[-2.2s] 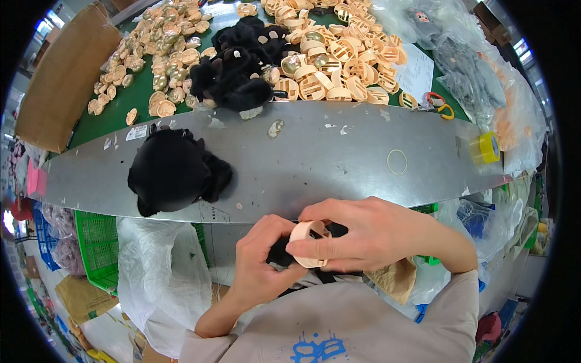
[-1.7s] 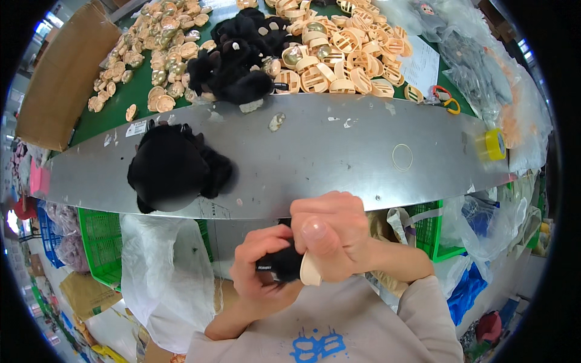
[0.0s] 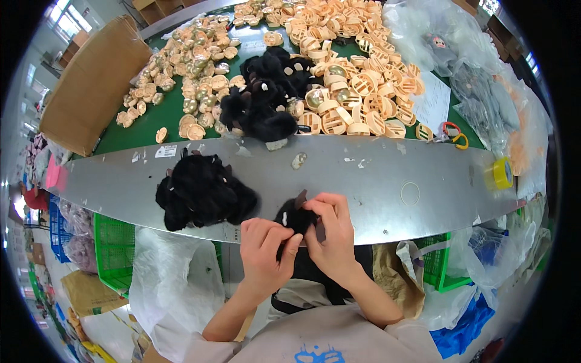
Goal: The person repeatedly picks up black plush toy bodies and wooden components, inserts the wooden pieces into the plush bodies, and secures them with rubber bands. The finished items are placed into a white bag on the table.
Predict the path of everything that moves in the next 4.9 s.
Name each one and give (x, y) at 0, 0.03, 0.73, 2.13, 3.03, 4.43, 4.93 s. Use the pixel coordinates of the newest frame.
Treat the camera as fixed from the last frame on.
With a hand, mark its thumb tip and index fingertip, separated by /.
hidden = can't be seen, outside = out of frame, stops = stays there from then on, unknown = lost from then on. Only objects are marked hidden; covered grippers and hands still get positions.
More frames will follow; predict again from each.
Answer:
black plush toy: (296, 218) (293, 216) (269, 191) stops
black plush toy: (234, 107) (234, 107) (234, 107) (239, 103) (323, 235) (307, 258) (302, 259)
gold and beige face piece: hidden hidden hidden (357, 76) (359, 248) (358, 259) (351, 265)
left hand: (294, 234)/(288, 236) (287, 230)/(281, 233) (268, 217)/(263, 200) (234, 114)/(225, 97) (298, 217)/(298, 203) (318, 253)/(323, 237) (319, 258)/(313, 237)
right hand: (306, 224)/(306, 205) (308, 224)/(308, 205) (357, 76)/(352, 72) (359, 84)/(356, 63) (341, 226)/(340, 222) (346, 256)/(344, 242) (334, 263)/(338, 250)

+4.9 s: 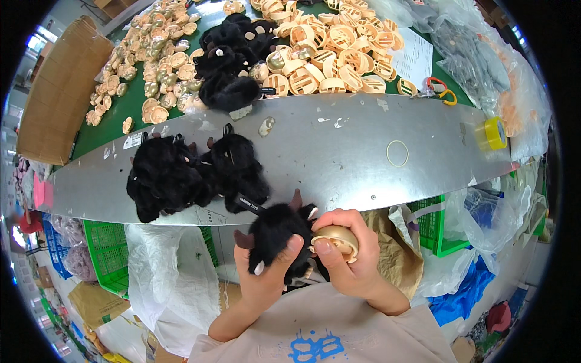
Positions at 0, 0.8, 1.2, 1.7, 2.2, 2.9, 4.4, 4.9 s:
black plush toy: (280, 240) (289, 226) (301, 242) (316, 245) (294, 231) (294, 228) (299, 246) (310, 274)
gold and beige face piece: (335, 243) (320, 221) (335, 239) (342, 222) (320, 238) (326, 223) (305, 260) hidden
left hand: (297, 237)/(288, 213) (299, 238)/(284, 223) (296, 238)/(304, 232) (313, 259)/(329, 243) (303, 241)/(303, 222) (298, 231)/(295, 216) (293, 255)/(290, 231) (308, 276)/(296, 264)
right hand: (315, 243)/(318, 226) (300, 235)/(310, 203) (310, 246)/(321, 221) (319, 232)/(327, 208) (315, 237)/(313, 218) (305, 229)/(324, 204) (306, 276)/(307, 243) (310, 294)/(327, 284)

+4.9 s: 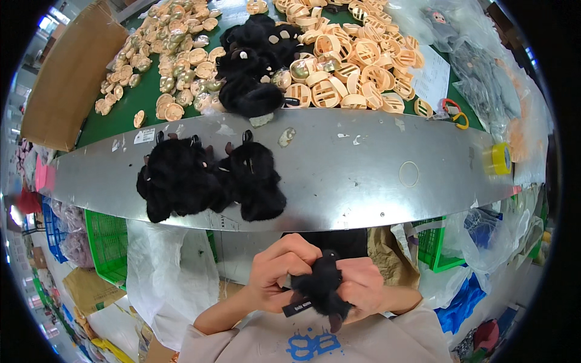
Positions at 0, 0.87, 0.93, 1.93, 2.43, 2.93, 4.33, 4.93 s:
black plush toy: (321, 286) (302, 262) (302, 261) (327, 255) (332, 266) (330, 270) (314, 243) (312, 260)
beige slotted ring: (423, 108) (423, 108) (423, 108) (423, 108) (423, 108) (423, 108) (420, 104) (335, 260)
left hand: (319, 287)/(309, 276) (313, 266)/(291, 259) (315, 263)/(294, 258) (321, 251)/(311, 253) (317, 275)/(339, 236) (321, 262)/(332, 233) (305, 247)/(306, 226) (306, 261)/(315, 236)
right hand: (319, 304)/(336, 295) (304, 281)/(315, 267) (304, 283)/(316, 267) (320, 260)/(322, 223) (335, 257)/(316, 259) (331, 257)/(315, 271) (415, 106)/(431, 94) (344, 270)/(330, 238)

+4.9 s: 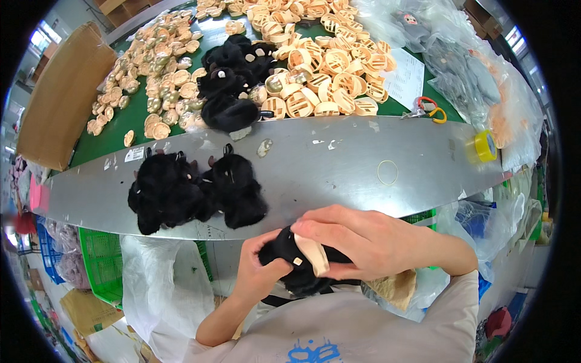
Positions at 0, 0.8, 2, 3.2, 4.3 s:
black plush toy: (295, 261) (287, 273) (269, 211) (306, 209) (310, 205)
beige slotted ring: (311, 253) (297, 284) (284, 218) hidden (317, 196)
left hand: (289, 263)/(296, 239) (315, 267)/(294, 254) (273, 225)/(266, 230) (309, 207)/(303, 216) (302, 201)/(295, 207)
right hand: (325, 266)/(303, 232) (292, 257)/(302, 254) (276, 223)/(302, 229) (323, 188)/(313, 195) (313, 201)/(317, 186)

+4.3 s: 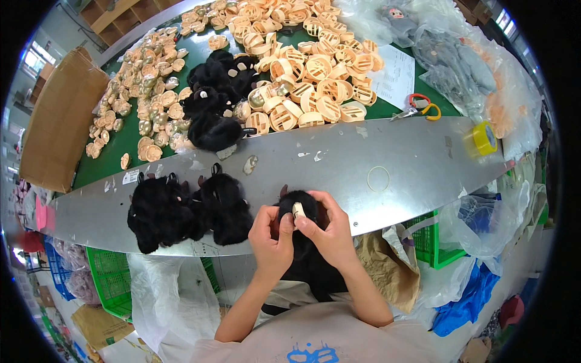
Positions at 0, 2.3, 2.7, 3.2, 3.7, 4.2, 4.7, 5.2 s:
black plush toy: (299, 218) (198, 228) hidden hidden hidden hidden hidden hidden
bunch of black plush toys: (167, 211) (169, 215) (168, 215) (179, 209) (182, 209) (240, 184) (231, 226) (135, 336)
white woven bag: (172, 307) (172, 307) (172, 307) (172, 307) (172, 307) (172, 307) (172, 306) (157, 308)
left hand: (290, 214)/(284, 220) (147, 206)/(138, 195) (168, 203)/(165, 189) (187, 213)/(183, 196) (184, 223)/(161, 200) (189, 324)/(159, 320) (147, 322)/(142, 323) (94, 306)/(98, 312)
right hand: (299, 214)/(304, 198) (236, 228)/(245, 192) (180, 207)/(189, 183) (196, 208)/(202, 177) (223, 198)/(229, 167) (285, 164)/(272, 162) (274, 184)/(264, 192) (140, 311)/(145, 305)

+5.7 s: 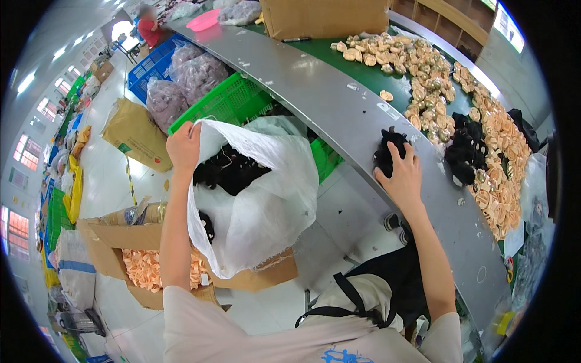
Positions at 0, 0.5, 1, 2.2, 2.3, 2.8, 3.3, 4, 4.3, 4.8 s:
black plush toy: (390, 152) (251, 174) hidden hidden hidden hidden hidden hidden hidden hidden
white woven bag: (256, 200) (257, 199) (250, 199) (319, 201) stops
black plush toy: (460, 169) (460, 169) (460, 169) (460, 169) (460, 169) (457, 166) (475, 198) (440, 265) (441, 265) (447, 259)
gold and beige face piece: hidden hidden hidden hidden hidden (486, 185) (494, 236) (466, 278) (466, 280) (464, 283)
left hand: (199, 125)/(193, 134) (203, 130)/(195, 133) (192, 238)/(185, 240) (436, 213)/(447, 197) (448, 205)/(460, 188) (445, 176)/(453, 166) (473, 190)/(470, 181) (441, 249)/(441, 249) (440, 249)/(441, 249) (448, 265)/(446, 250)
right hand: (382, 171)/(393, 146) (267, 201)/(262, 189) (354, 248)/(353, 247) (472, 277)/(473, 272) (479, 271)/(480, 267) (487, 192)/(489, 185) (492, 230)/(493, 224) (463, 272)/(464, 263) (464, 275)/(465, 267) (460, 275)/(463, 268)

